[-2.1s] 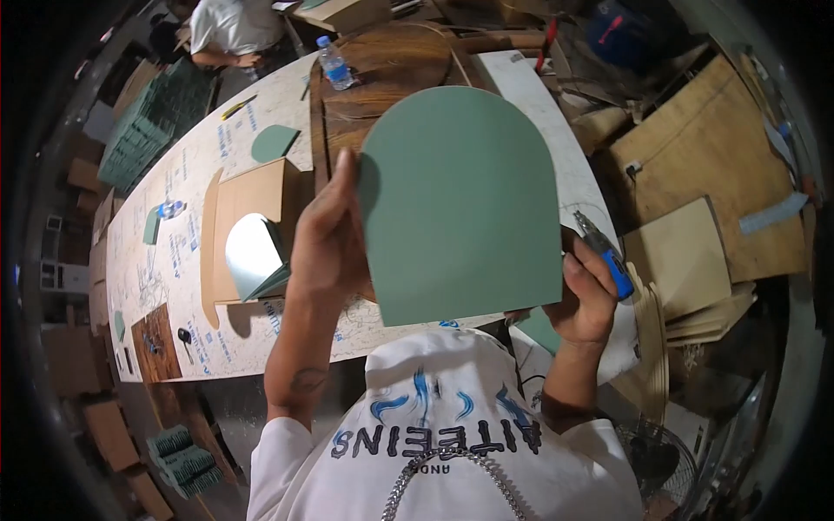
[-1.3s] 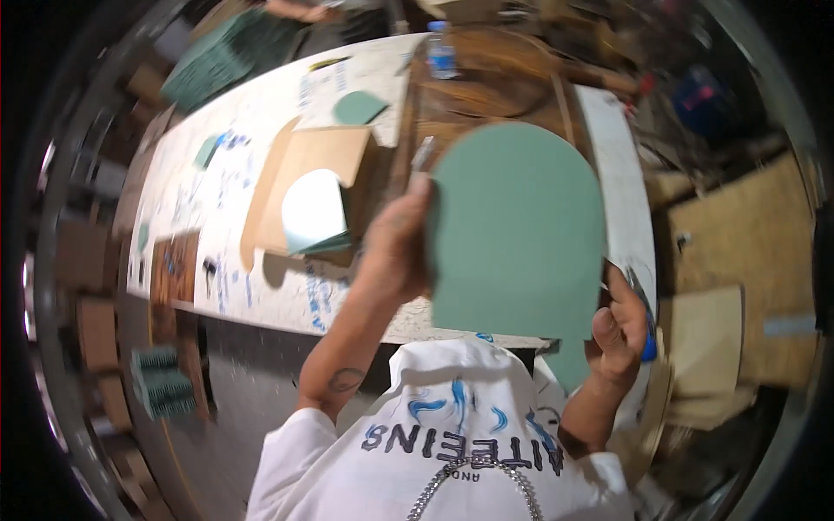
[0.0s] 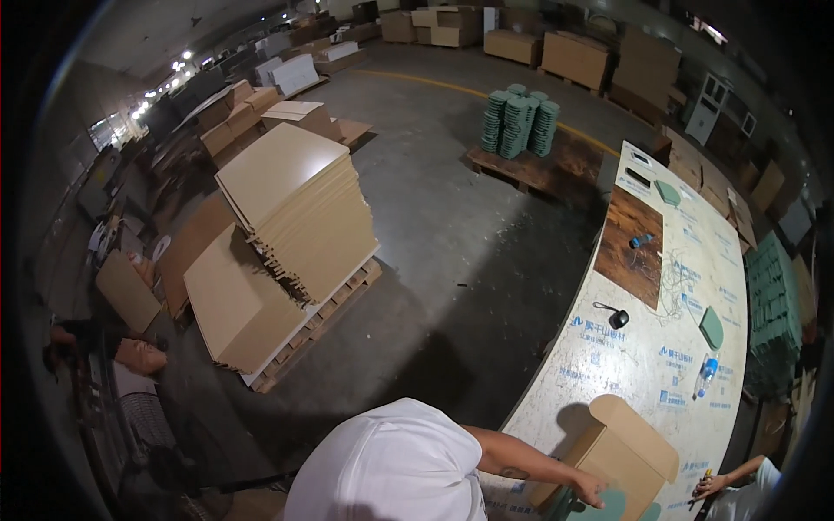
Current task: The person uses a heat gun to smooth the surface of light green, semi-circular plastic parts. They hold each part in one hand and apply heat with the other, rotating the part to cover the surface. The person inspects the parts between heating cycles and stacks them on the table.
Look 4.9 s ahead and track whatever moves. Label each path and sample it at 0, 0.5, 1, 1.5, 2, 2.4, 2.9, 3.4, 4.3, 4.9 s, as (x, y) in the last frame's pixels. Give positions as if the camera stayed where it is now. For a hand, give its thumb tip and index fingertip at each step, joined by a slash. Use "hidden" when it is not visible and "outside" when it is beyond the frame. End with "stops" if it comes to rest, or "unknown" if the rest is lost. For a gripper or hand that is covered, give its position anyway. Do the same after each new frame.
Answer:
light green arch-shaped panel: (603, 507) (595, 513) (588, 514) stops
left hand: (598, 507)/(592, 502) (598, 504)/(605, 500) (540, 490)/(529, 495) outside outside outside outside outside outside outside
right hand: (602, 498)/(610, 502) (607, 484)/(619, 487) outside/(578, 519) outside outside outside outside unknown

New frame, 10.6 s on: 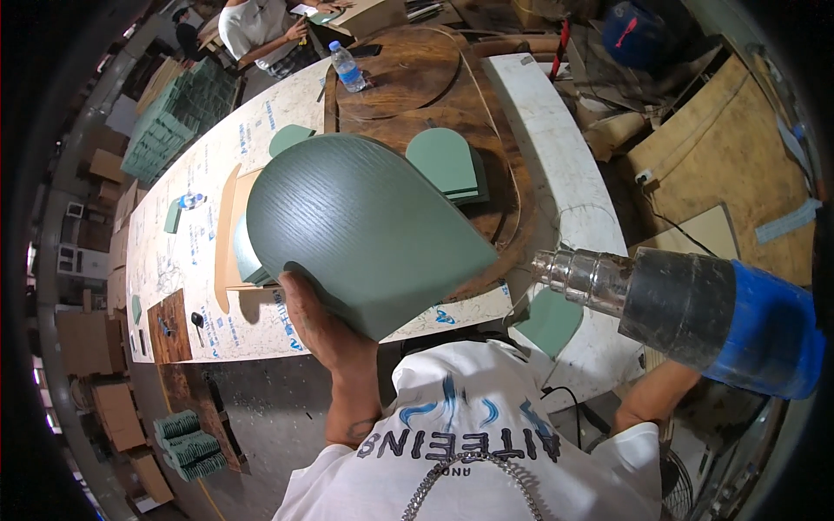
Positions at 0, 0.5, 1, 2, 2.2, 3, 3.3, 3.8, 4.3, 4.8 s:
light green arch-shaped panel: (362, 234) (365, 236) (358, 240) (378, 228) (410, 220) (427, 230) (424, 230) (414, 235) (412, 235) (478, 261)
left hand: (284, 287)/(291, 241) (288, 290)/(293, 244) (296, 277)/(299, 241) (321, 254)/(328, 223) (338, 240)/(345, 210) (339, 249)/(352, 215) (331, 253)/(353, 219) (323, 269)/(329, 229) (335, 265)/(335, 226) (437, 248)/(472, 247)

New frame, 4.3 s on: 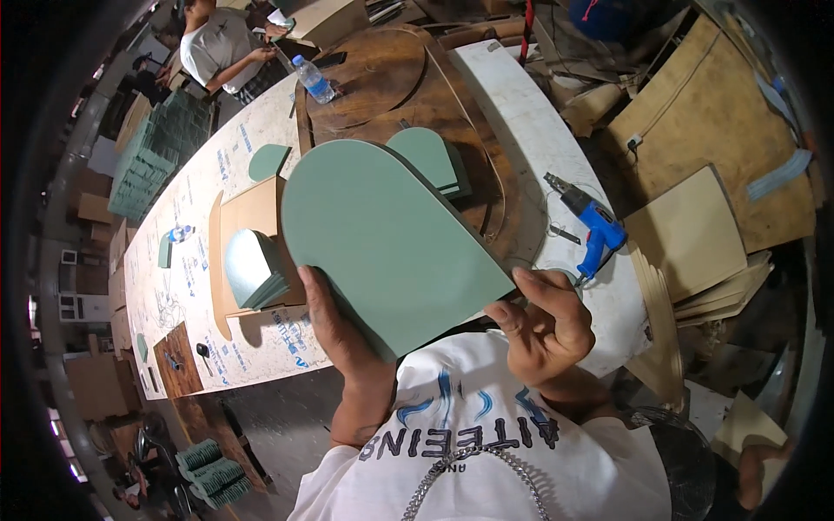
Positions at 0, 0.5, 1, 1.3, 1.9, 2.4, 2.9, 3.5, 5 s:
light green arch-shaped panel: (388, 247) (462, 262) (474, 274) (447, 259) (387, 256) (373, 261) (374, 255) (337, 264) (345, 255)
left hand: (319, 286)/(315, 247) (419, 255)/(455, 248) (432, 266)/(471, 258) (391, 259)/(430, 242) (312, 307)/(323, 265) (292, 319)/(303, 268) (290, 318)/(295, 268) (272, 340)/(285, 296) (292, 312)/(295, 282)
right hand: (493, 305)/(524, 272) (499, 306)/(527, 252) (498, 314)/(529, 280) (495, 304)/(521, 268) (490, 325)/(519, 241) (503, 311)/(487, 275) (517, 313)/(535, 292) (473, 256)/(466, 261) (491, 259)/(482, 242)

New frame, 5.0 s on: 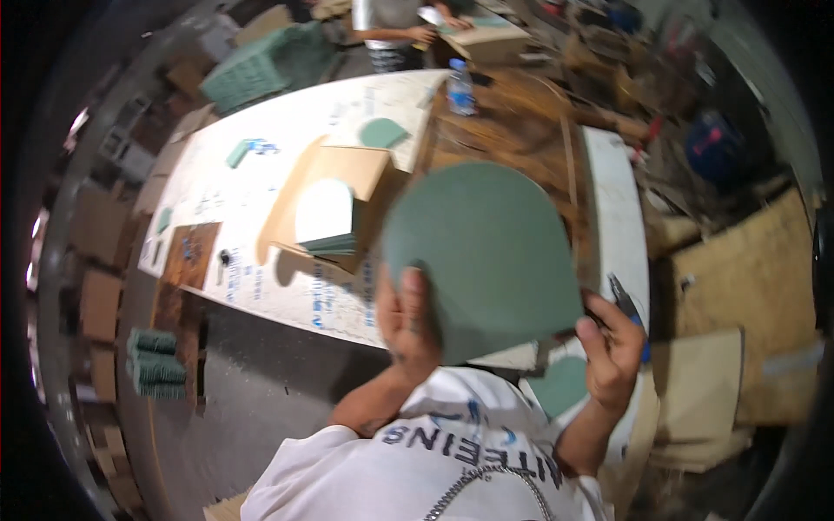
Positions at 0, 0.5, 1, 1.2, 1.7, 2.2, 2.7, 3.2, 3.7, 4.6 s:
light green arch-shaped panel: (480, 258) (490, 277) (486, 283) (488, 287) (515, 364) (599, 401) (580, 344) (595, 320) (596, 330) (530, 291)
left hand: (407, 280)/(417, 255) (400, 297)/(412, 257) (392, 284)/(405, 247) (403, 287)/(421, 251) (520, 345)/(544, 363) (487, 396)/(526, 357) (481, 334)/(502, 325) (487, 351)/(505, 339) (504, 355)/(527, 347) (491, 279)/(489, 257)
right hand: (584, 318)/(579, 302) (584, 315)/(582, 319) (585, 359)/(578, 326) (590, 368)/(585, 341) (601, 348)/(598, 314) (686, 399)/(685, 367) (698, 353)/(672, 317) (680, 330)/(654, 296) (669, 320)/(639, 298) (618, 337)/(623, 345)

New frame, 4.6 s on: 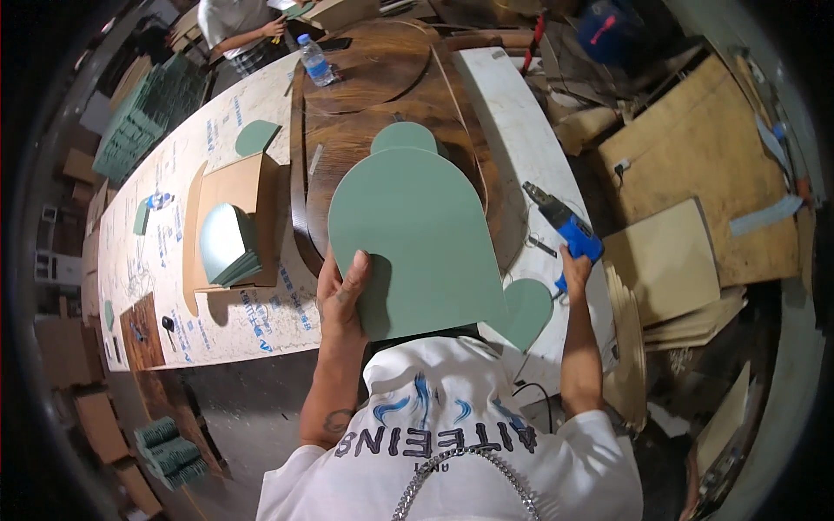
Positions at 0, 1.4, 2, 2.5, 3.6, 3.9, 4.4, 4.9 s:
light green arch-shaped panel: (414, 245) (389, 226) (383, 228) (379, 233) (382, 239) (385, 241) (397, 247) (393, 248)
blue and black heat gun: (569, 227) (657, 318) (653, 318) (653, 317) (645, 321) stops
left hand: (359, 252)/(361, 225) (316, 245)/(329, 221) (311, 250)/(322, 222) (309, 256)/(317, 227) (315, 261)/(318, 232) (322, 265)/(318, 232) (329, 269)/(330, 238) (325, 269)/(329, 241)
right hand: (563, 246)/(572, 252) (648, 328)/(682, 320) (650, 325)/(678, 314) (650, 325)/(678, 314) (647, 323)/(674, 312) stops

